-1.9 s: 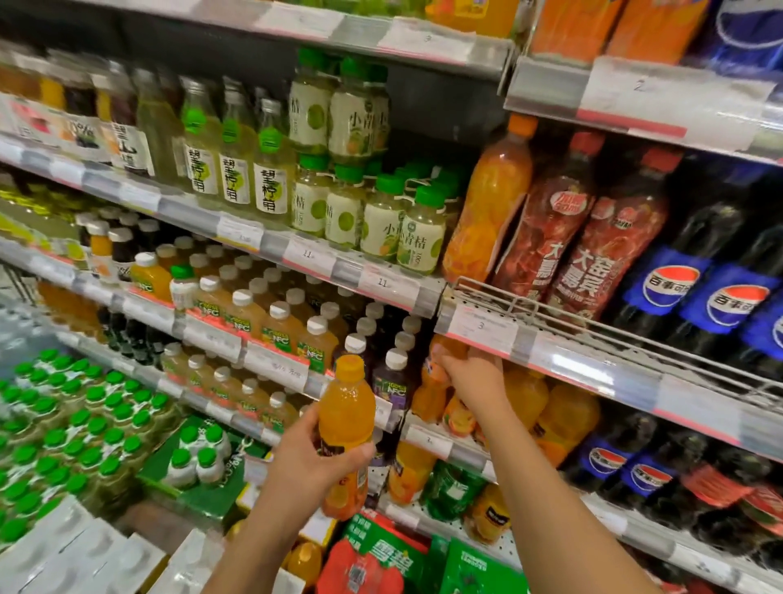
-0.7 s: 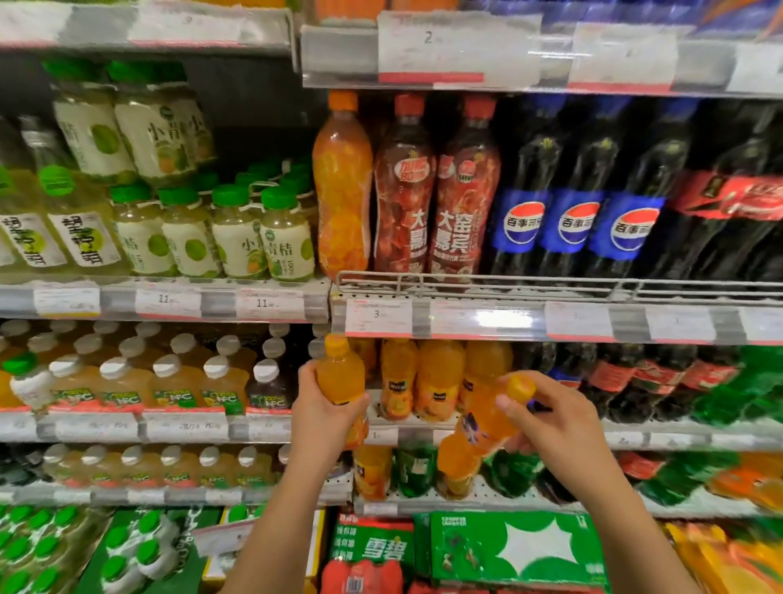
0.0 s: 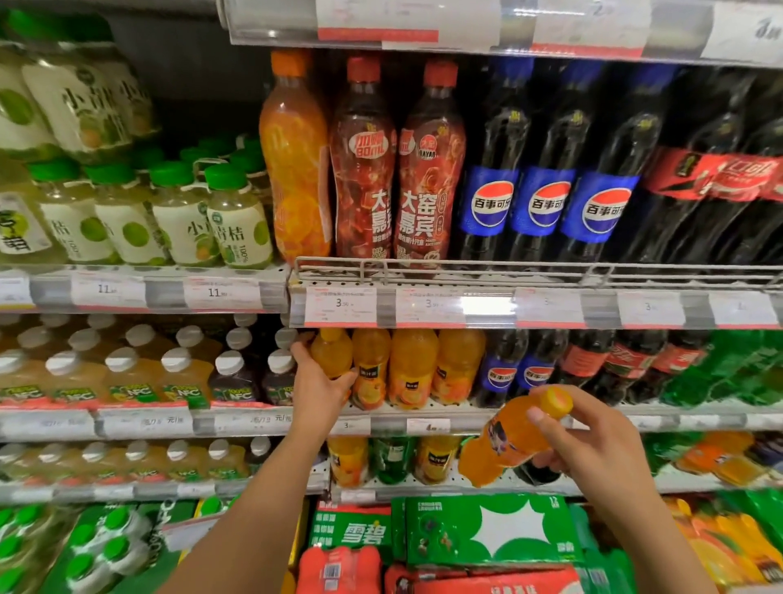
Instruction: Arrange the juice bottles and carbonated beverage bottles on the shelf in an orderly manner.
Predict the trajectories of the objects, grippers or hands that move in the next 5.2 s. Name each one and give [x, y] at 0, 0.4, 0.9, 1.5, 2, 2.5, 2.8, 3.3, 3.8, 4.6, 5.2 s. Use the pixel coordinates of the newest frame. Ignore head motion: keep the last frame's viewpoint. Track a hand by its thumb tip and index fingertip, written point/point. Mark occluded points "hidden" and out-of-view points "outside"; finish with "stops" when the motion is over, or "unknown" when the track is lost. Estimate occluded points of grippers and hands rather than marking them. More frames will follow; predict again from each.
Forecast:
yellow-capped orange juice bottle: [332, 359] [332, 365] [333, 365] [337, 378] [335, 378] [328, 358] [328, 358] [328, 358] hidden hidden hidden
orange soda bottle: [511, 435] [507, 440] [525, 445] [534, 463] [567, 485] [594, 530] [653, 565] outside outside outside outside
left hand: [361, 367]/[318, 339] [344, 361]/[323, 334] [350, 353]/[323, 335] [364, 345]/[345, 333] [370, 334]/[352, 317] [397, 385]/[384, 351] [463, 401]/[464, 360] [724, 402]/[748, 333] [727, 397]/[717, 324] outside outside
right hand: [530, 411]/[531, 399] [519, 410]/[521, 398] [529, 411]/[531, 400] [527, 418]/[530, 414] [552, 434]/[555, 434] [583, 467]/[585, 463] [640, 494]/[643, 488] outside outside outside outside

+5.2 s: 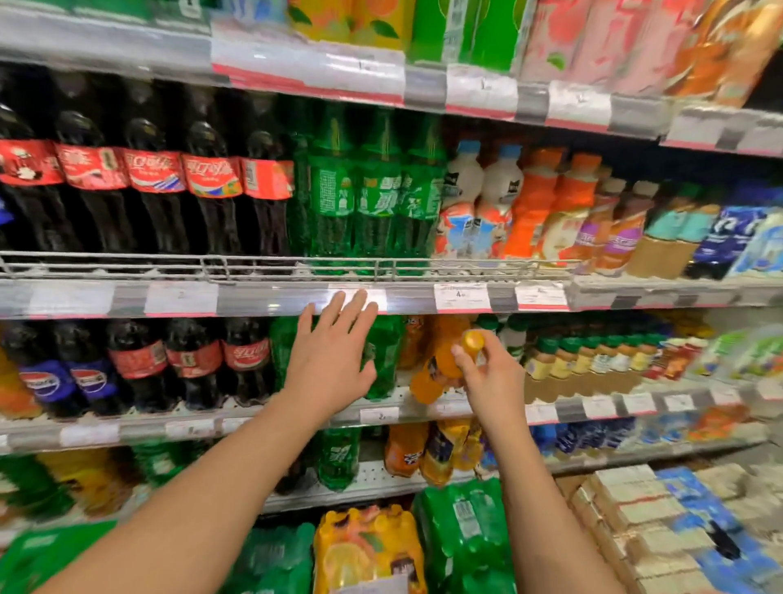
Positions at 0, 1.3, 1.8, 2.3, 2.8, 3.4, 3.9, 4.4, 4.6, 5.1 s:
left hand: [378, 358]/[374, 299] [370, 360]/[371, 302] [371, 361]/[372, 304] [373, 361]/[373, 302] [372, 361]/[373, 301] [371, 360]/[374, 300] [369, 361]/[373, 311] [188, 440]/[197, 386] outside/[3, 469] unknown
right hand: [456, 346]/[462, 344] [423, 327]/[432, 331] [432, 330]/[436, 331] [470, 330]/[475, 332] [470, 335]/[468, 328] [469, 333]/[467, 318] [429, 421]/[423, 390] [284, 465]/[280, 416] [154, 529]/[157, 467] outside

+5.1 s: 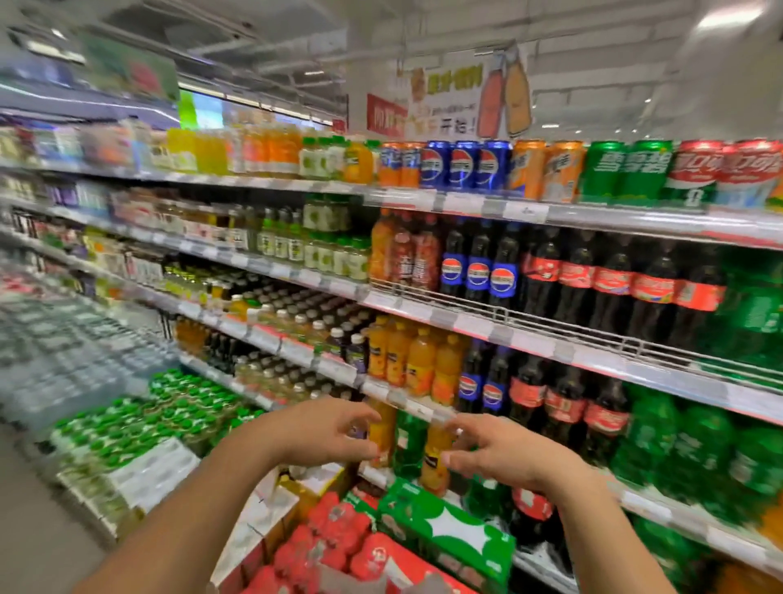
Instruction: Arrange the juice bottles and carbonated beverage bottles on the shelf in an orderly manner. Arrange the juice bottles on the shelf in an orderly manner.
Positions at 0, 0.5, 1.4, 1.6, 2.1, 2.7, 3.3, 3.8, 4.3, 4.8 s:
white-capped NFC orange juice bottle: [358, 160] [358, 160] [358, 160] [358, 160] [358, 160] [354, 163] [298, 200] [245, 252] [220, 285] [224, 295]
left hand: [386, 445]/[385, 415] [243, 399]/[253, 383] [268, 243]/[278, 233] [281, 225]/[291, 216] [303, 197]/[308, 177] [307, 219]/[309, 189] [298, 216]/[302, 185] [224, 257]/[236, 258] [190, 290]/[203, 292] [211, 290]/[221, 283]
right hand: [439, 458]/[436, 429] [307, 412]/[313, 389] [312, 246]/[319, 236] [312, 232]/[318, 220] [342, 169]/[349, 156] [339, 164]/[366, 155] [284, 204]/[309, 187] [224, 253]/[263, 243] [200, 286]/[240, 273] [204, 293]/[241, 293]

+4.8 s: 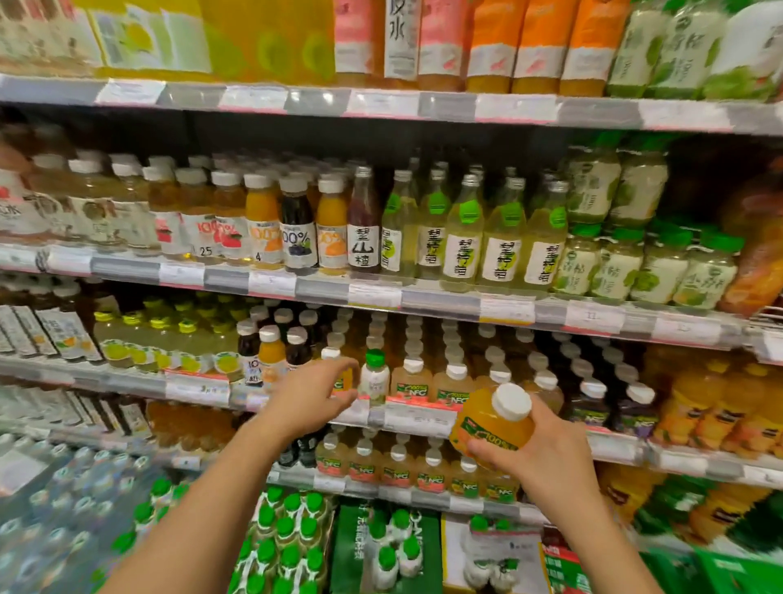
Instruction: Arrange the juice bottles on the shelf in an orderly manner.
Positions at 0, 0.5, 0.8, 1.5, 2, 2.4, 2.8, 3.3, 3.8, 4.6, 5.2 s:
white-capped NFC orange juice bottle: [492, 424] [457, 415] [460, 405] [431, 391] [367, 366] [362, 365] [366, 376] stops
green-capped white coconut water bottle: [374, 377] [382, 377] [383, 377] [345, 380] [284, 397] [273, 408] [283, 406] [317, 412] [437, 391] [691, 283] outside
left hand: [357, 390]/[357, 361] [382, 388]/[381, 358] [381, 387]/[382, 362] [347, 373]/[340, 354] [288, 394]/[272, 370] [281, 409]/[264, 383] [290, 406]/[275, 380] [327, 399]/[313, 380] [453, 384]/[450, 353] [680, 188]/[693, 133] [682, 192]/[674, 151]
right hand: [463, 443]/[501, 398] [425, 434]/[464, 393] [433, 423]/[465, 388] [415, 412]/[436, 369] [354, 379]/[378, 348] [351, 378]/[379, 363] [363, 383]/[380, 360] [362, 419]/[367, 393] [423, 423]/[427, 377] [669, 289]/[691, 245] outside

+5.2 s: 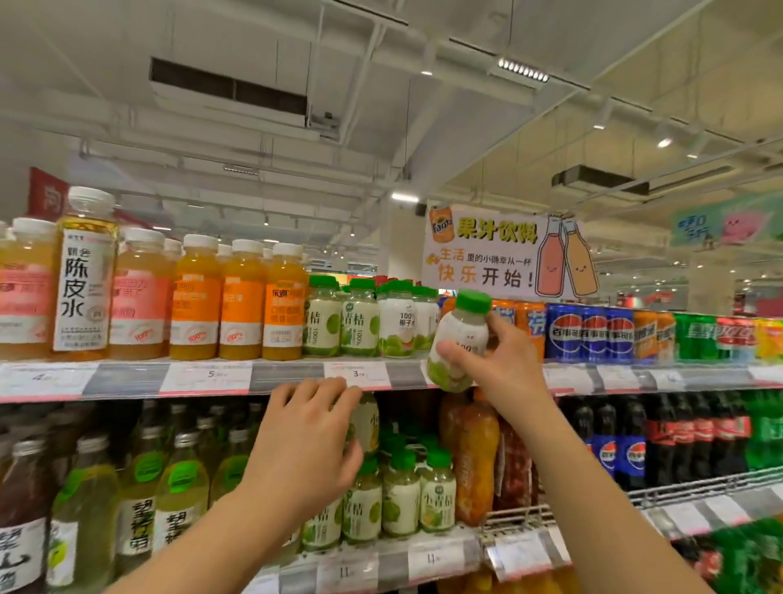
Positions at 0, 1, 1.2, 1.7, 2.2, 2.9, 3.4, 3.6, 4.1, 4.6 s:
green-capped white coconut water bottle: [459, 342] [434, 322] [433, 322] [435, 319] stops
tall amber tangerine-peel water bottle: [86, 274] [86, 274] [86, 274] [86, 274] [86, 274] [86, 274] [86, 274] [80, 272] [56, 264] outside
left hand: [354, 449]/[350, 407] [372, 427]/[364, 385] [370, 428]/[363, 385] [344, 435]/[346, 388] [75, 424]/[88, 379] outside outside outside outside outside
right hand: [439, 349]/[455, 323] [428, 321]/[444, 302] [428, 321]/[443, 304] [429, 327]/[447, 317] [336, 317]/[337, 304] [46, 314]/[67, 291] [29, 236]/[96, 181] [13, 229]/[76, 208] outside/[40, 191] outside

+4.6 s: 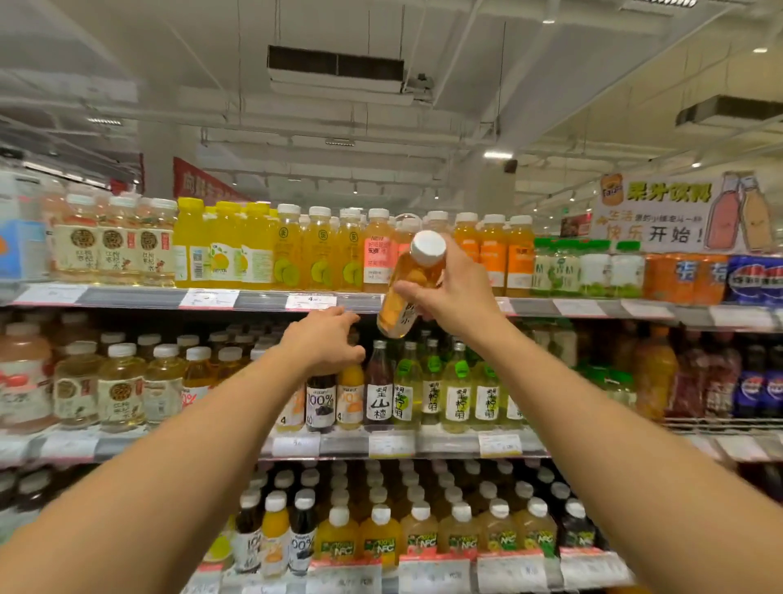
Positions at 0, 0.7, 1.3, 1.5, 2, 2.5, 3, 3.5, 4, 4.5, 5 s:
tall amber tangerine-peel water bottle: [411, 285] [365, 591] outside outside outside outside outside outside outside outside outside
left hand: [364, 348]/[358, 310] outside/[269, 545] outside outside outside outside outside outside outside outside outside
right hand: [391, 288]/[415, 245] [371, 587]/[386, 540] outside outside outside outside outside outside outside outside outside

